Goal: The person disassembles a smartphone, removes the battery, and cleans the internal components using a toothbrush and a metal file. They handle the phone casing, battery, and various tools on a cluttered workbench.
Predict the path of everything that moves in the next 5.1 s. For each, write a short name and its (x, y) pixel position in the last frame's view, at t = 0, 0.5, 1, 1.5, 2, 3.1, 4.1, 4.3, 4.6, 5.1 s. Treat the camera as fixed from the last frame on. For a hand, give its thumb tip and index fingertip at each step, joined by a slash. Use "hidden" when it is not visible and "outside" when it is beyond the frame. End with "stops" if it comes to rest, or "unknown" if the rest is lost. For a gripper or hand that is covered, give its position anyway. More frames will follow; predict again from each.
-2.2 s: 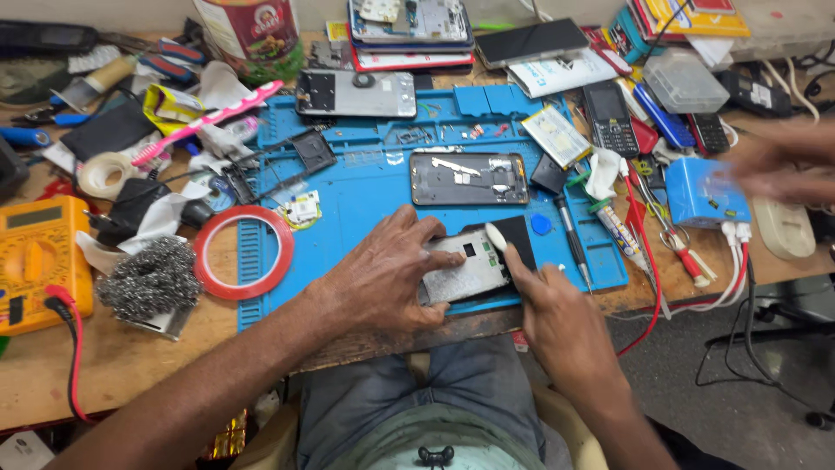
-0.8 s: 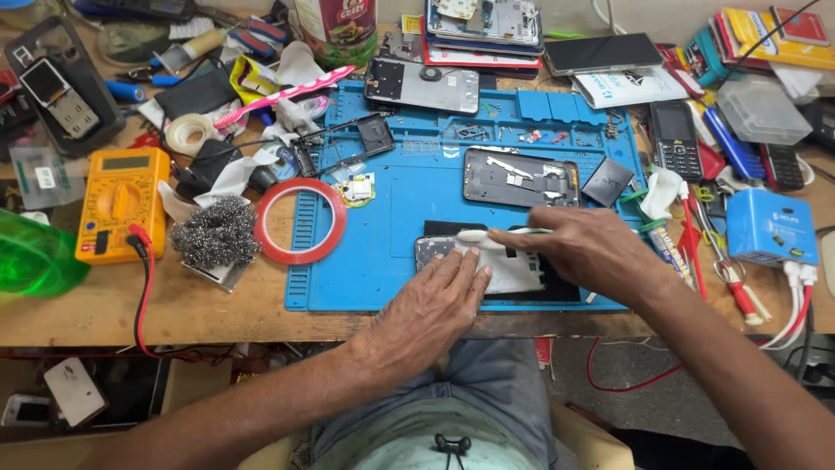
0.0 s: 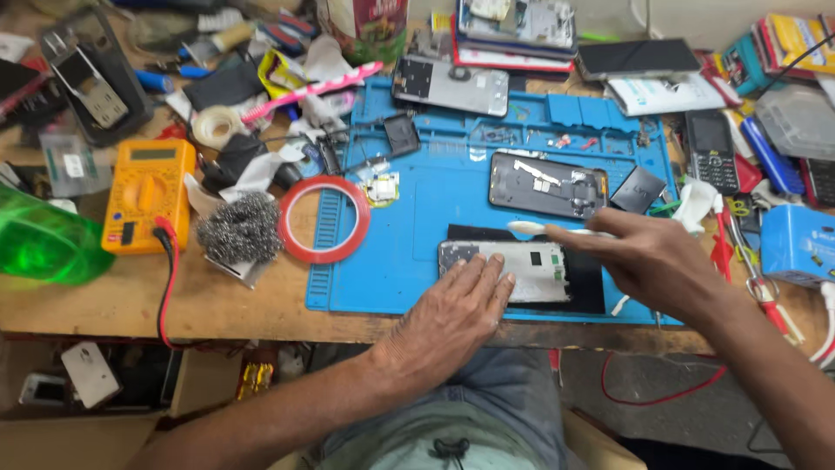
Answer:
green and white toothbrush: (596, 236) (555, 244) (580, 240) (544, 241) (544, 242) (572, 242) (599, 247) (571, 247) (621, 250) (596, 250)
right hand: (605, 258)/(544, 233) (570, 265)/(505, 240) (572, 257)/(511, 238) (560, 260)/(498, 240) (555, 260)/(489, 236) (569, 262)/(505, 242) (604, 265)/(542, 244) (593, 266)/(533, 244) (608, 262)/(542, 243) (600, 261)/(559, 237)

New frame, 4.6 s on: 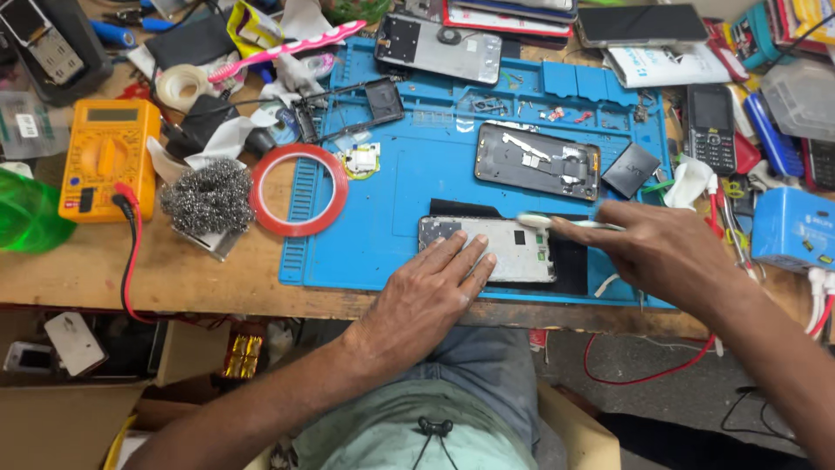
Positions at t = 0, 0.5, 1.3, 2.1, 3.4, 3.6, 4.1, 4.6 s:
green and white toothbrush: (605, 227) (579, 226) (582, 241) (586, 241) (596, 245) (590, 243) (609, 244) (603, 243)
left hand: (455, 292)/(486, 252) (448, 282)/(487, 254) (436, 281)/(486, 257) (436, 282)/(487, 258) (443, 293)/(490, 257) (437, 284)/(489, 258) (440, 280)/(489, 257) (450, 287)/(489, 256)
right hand: (592, 239)/(525, 218) (584, 237)/(543, 211) (576, 257)/(527, 223) (582, 254)/(526, 222) (580, 257)/(532, 226) (574, 250)/(525, 221) (584, 257)/(527, 222) (581, 252)/(531, 224)

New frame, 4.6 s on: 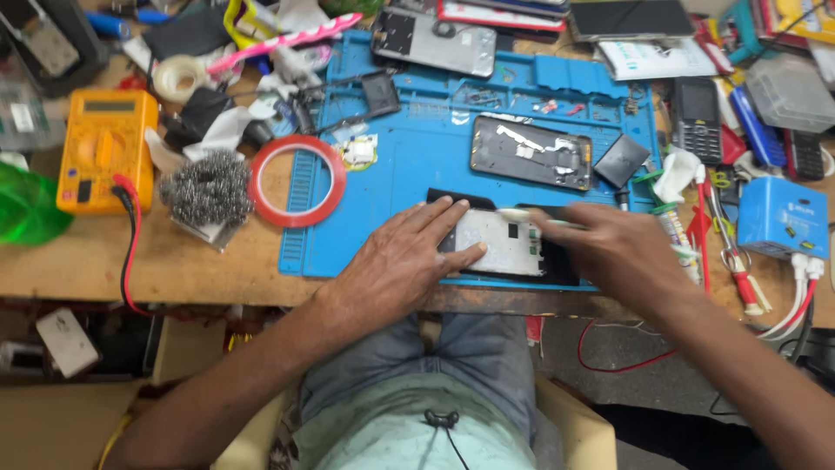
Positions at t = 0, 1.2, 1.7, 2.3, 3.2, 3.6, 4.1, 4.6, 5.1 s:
green and white toothbrush: (595, 231) (600, 239) (560, 231) (578, 234) (703, 209) (704, 235) stops
metal tweezers: hidden hidden hidden hidden hidden hidden hidden (760, 271) (738, 315)
left hand: (446, 275)/(484, 244) (438, 276)/(484, 245) (442, 270)/(484, 245) (439, 268)/(484, 245) (449, 280)/(449, 219) (434, 286)/(448, 216) (428, 285)/(438, 219) (451, 281)/(453, 222) (522, 325)/(543, 285)
right hand: (574, 240)/(525, 213) (580, 252)/(538, 225) (559, 244)/(514, 213) (558, 243)/(513, 214) (688, 205)/(697, 186) (740, 281)/(741, 261) (696, 296)/(705, 291) (739, 266)/(745, 269) (781, 344)/(771, 329)

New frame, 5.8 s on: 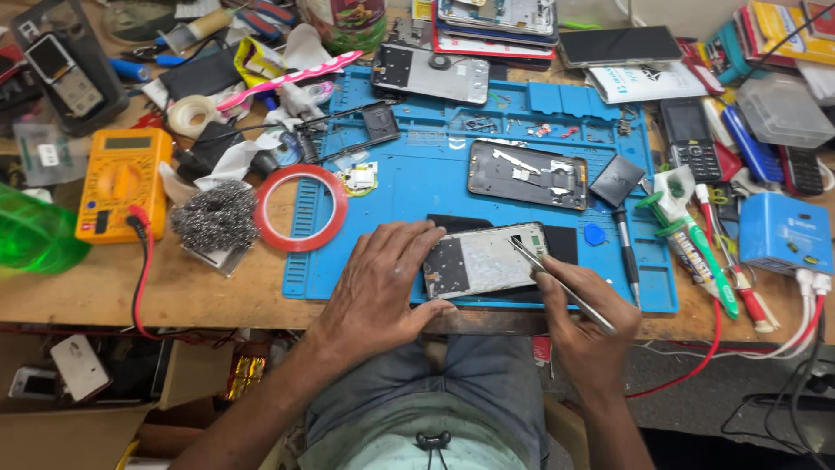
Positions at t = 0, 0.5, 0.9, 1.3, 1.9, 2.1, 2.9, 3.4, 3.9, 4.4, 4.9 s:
silver phone display frame: (485, 261) (485, 274) (485, 274) (485, 274) (484, 274) (486, 274) (488, 280) (494, 280) stops
metal tweezers: (562, 286) (534, 292) (529, 295) (543, 287) (524, 234) (519, 235) (520, 237) (541, 231) (553, 234) (568, 236) (578, 244)
left hand: (445, 307)/(439, 229) (464, 332)/(462, 257) (463, 332)/(461, 258) (462, 330)/(462, 257) (467, 328)/(464, 253) (468, 330)/(466, 253) (476, 338)/(467, 260) (483, 344)/(471, 261) (482, 344)/(469, 261) (481, 342)/(468, 260) (488, 246)/(486, 238)
right hand: (545, 280)/(549, 260) (519, 275)/(521, 261) (515, 276)/(517, 265) (526, 273)/(529, 259) (509, 247)/(510, 240) (507, 248)/(507, 246) (505, 253)/(504, 247) (514, 247)/(524, 238) (524, 251)/(533, 243) (539, 257)/(546, 245) (546, 256)/(554, 252)

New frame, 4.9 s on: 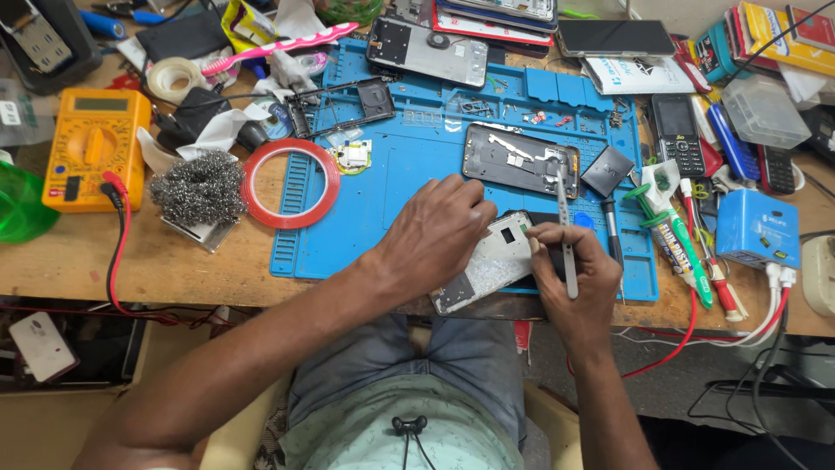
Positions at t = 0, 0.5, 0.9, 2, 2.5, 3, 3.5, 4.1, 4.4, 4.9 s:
metal tweezers: (566, 232) (566, 245) (552, 238) hidden hidden (533, 383) (536, 287) (507, 284) stops
left hand: (479, 231)/(478, 223) (465, 230)/(460, 231) (459, 225)/(462, 216) (454, 216)/(464, 206) (420, 171)/(414, 170) (458, 350)/(477, 322) (443, 330)/(427, 242) (444, 328)/(423, 250) stops

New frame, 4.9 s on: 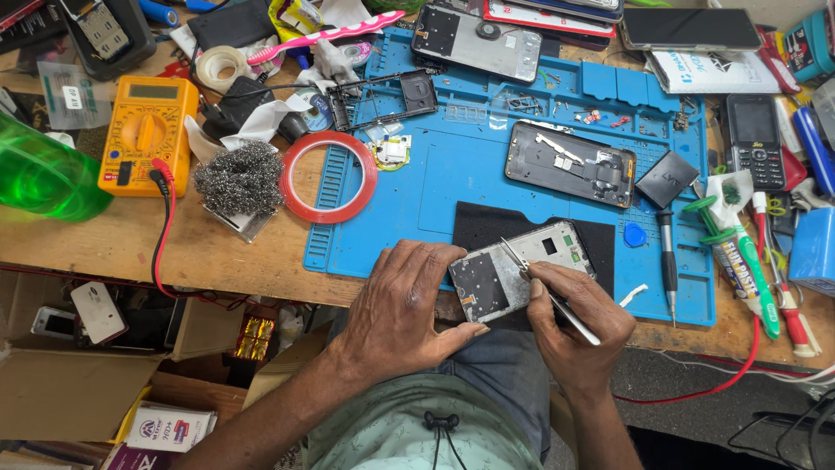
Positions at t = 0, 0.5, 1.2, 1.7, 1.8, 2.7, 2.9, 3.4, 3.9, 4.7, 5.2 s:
metal tweezers: (551, 291) (596, 273) (566, 283) (567, 283) (567, 283) (577, 270) (577, 265) (610, 247) (631, 237) (641, 257) (630, 261)
left hand: (478, 334)/(459, 250) (495, 333)/(476, 241) (502, 321)/(490, 244) (501, 322)/(492, 241) (503, 323)/(500, 235) (503, 322)/(502, 237) (503, 322)/(502, 239) (502, 321)/(501, 236) (503, 322)/(502, 237) (504, 334)/(499, 226) (513, 305)/(532, 248)
right hand: (536, 284)/(537, 264) (590, 267)/(583, 243) (540, 269)/(545, 252) (539, 271)/(542, 253) (540, 270)/(542, 252) (553, 256)/(551, 239) (552, 252)/(554, 235) (574, 237)/(572, 225) (589, 227)/(593, 212) (610, 240)/(610, 230) (593, 244)/(600, 231)

